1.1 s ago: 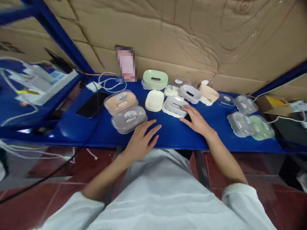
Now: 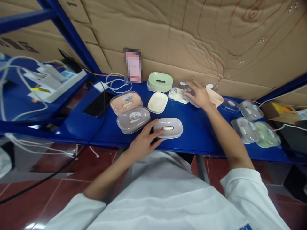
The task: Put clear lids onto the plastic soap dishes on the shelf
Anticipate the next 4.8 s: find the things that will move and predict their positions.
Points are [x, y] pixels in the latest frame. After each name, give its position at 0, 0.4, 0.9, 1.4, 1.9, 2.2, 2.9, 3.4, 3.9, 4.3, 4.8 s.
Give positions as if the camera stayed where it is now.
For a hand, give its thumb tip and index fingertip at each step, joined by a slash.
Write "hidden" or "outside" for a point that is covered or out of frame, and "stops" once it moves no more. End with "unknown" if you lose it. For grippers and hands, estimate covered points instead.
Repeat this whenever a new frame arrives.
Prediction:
lavender soap dish with cream base: [168, 128] [168, 128] [167, 130] [152, 133] [140, 127] [138, 128] [140, 125] stops
clear lid with sticker: [189, 91] [168, 126] [167, 128] [152, 131] [140, 125] [138, 126] [140, 122] stops
cream soap dish base: [157, 102] [157, 102] [157, 102] [157, 102] [169, 115] [178, 121] [177, 135] [174, 136] [174, 137] hidden hidden
lavender slotted soap dish tray: [193, 98] [193, 98] [193, 98] [193, 98] [193, 98] [193, 98] [181, 120] [174, 132] stops
clear lid with sticker: hidden hidden hidden hidden hidden hidden [190, 91] [190, 91] [191, 109] [176, 129] [175, 130]
gray lidded soap dish: [133, 119] [133, 119] [133, 119] [133, 119] [126, 111] stops
peach lidded soap dish: [126, 102] [126, 102] [126, 102] [126, 102] [128, 94] stops
left hand: [161, 139]/[165, 131] [162, 138]/[161, 120] [161, 141]/[161, 126] [146, 145]/[145, 129] [136, 138]/[133, 123] [134, 139]/[130, 123] [168, 140]/[171, 133] [167, 141]/[172, 133] [167, 141]/[171, 135] [167, 141]/[171, 127] [168, 141]/[170, 128]
right hand: [184, 93]/[188, 82] [178, 140]/[172, 125] [174, 139]/[168, 128] [165, 135]/[157, 122] [169, 128]/[166, 123] [172, 133]/[168, 124] [188, 129]/[183, 124] [193, 115]/[186, 107] [191, 117]/[191, 110] [187, 139]/[185, 131] [183, 145]/[177, 136]

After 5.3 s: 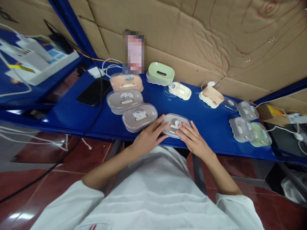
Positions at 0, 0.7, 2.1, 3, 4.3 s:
lavender slotted soap dish tray: [176, 127] [176, 125] [159, 101] stops
clear lid with sticker: [177, 124] [177, 123] [160, 99] stops
cream soap dish base: [180, 91] [180, 91] [177, 129] [176, 128] [176, 132]
green slotted soap dish tray: [161, 73] [161, 73] [161, 73] [186, 103] [176, 128]
clear lid with sticker: [172, 89] [172, 89] [172, 89] [172, 89] [184, 125]
left hand: [167, 136]/[169, 122] [167, 135]/[171, 122] [168, 139]/[171, 133] [167, 138]/[175, 126] [167, 137]/[172, 125]
right hand: [184, 138]/[177, 133] [183, 137]/[180, 127] [176, 98]/[172, 92] [192, 112]/[189, 108] [192, 138]/[188, 125]

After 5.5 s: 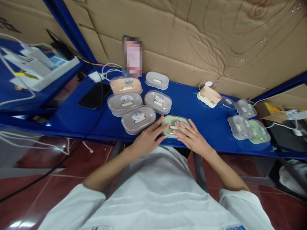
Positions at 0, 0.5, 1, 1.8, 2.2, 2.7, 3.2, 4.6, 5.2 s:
green slotted soap dish tray: [175, 127] [190, 90] stops
clear lid with sticker: [176, 125] [191, 88] stops
lavender slotted soap dish tray: [157, 80] [157, 80] [170, 89] [181, 98] [178, 99] [181, 109] [183, 107] stops
cream soap dish base: [157, 86] [157, 86] [169, 94] [182, 118] [181, 119] [179, 134] [174, 128] [174, 131] [174, 131]
peach slotted soap dish tray: [210, 95] [210, 95] [210, 95] [210, 95] [210, 95] [210, 95] [210, 95] [174, 126] [175, 126]
clear lid with sticker: [208, 85] [208, 85] [208, 85] [208, 85] [208, 85] [208, 85] [208, 85] [209, 85] [180, 122]
left hand: [166, 136]/[169, 125] [166, 136]/[169, 127] [166, 138]/[169, 132] [167, 138]/[171, 128] [167, 138]/[170, 130] [167, 139]/[169, 135] [165, 137]/[166, 136] [166, 136]/[166, 132] [167, 135]/[168, 124]
right hand: [179, 139]/[170, 133] [178, 97]/[170, 90] [169, 98]/[170, 95] [182, 112]/[173, 104] [173, 105]/[174, 95] [180, 118]/[177, 113] [212, 96]/[213, 94] [215, 87]/[217, 79] [186, 126]/[185, 125]

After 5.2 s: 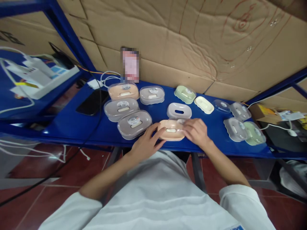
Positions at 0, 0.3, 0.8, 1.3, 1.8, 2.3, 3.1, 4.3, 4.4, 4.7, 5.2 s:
lavender slotted soap dish tray: [179, 111] [179, 111] [179, 111] [179, 111] [179, 111] [179, 111] [179, 111] [179, 102] [180, 102] [192, 116] [174, 138]
peach slotted soap dish tray: [171, 130] [171, 132] [171, 131] [169, 129] [168, 129] [166, 131] [166, 131] [159, 118] [163, 116] [163, 113] [163, 113]
clear lid with sticker: [177, 126] [172, 136] [172, 130] [170, 128] [169, 127] [166, 129] [166, 130] [160, 116] [164, 113] [164, 111] [164, 111]
left hand: [164, 139]/[165, 128] [164, 140]/[167, 128] [164, 140]/[166, 126] [163, 139]/[164, 124] [164, 140]/[164, 125] [165, 142]/[168, 127] [164, 141]/[168, 126] [162, 138]/[166, 128] [163, 140]/[166, 131] [163, 141]/[169, 131] [166, 145]/[168, 139]
right hand: [183, 130]/[182, 129] [172, 150]/[170, 131] [166, 141]/[174, 121] [169, 142]/[168, 125] [172, 142]/[167, 125] [170, 144]/[170, 127] [171, 142]/[171, 126] [169, 125]/[170, 111] [173, 118]/[175, 105] [192, 126]/[191, 121] [202, 117]/[202, 112]

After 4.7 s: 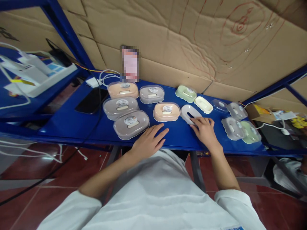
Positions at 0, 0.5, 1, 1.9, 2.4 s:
lavender slotted soap dish tray: [191, 115] [174, 136] [179, 128] [174, 128] [173, 128]
cream soap dish base: [203, 105] [202, 109] [181, 140] [174, 134] hidden
clear lid with sticker: [220, 105] [220, 105] [220, 105] [198, 117] [174, 125]
left hand: [163, 139]/[168, 129] [166, 143]/[167, 137] [174, 138]/[173, 134] [165, 137]/[170, 132] [166, 137]/[168, 122]
right hand: [191, 124]/[190, 120] [201, 116]/[200, 111] [198, 135]/[199, 124] [196, 122]/[199, 112] [176, 137]/[171, 125]

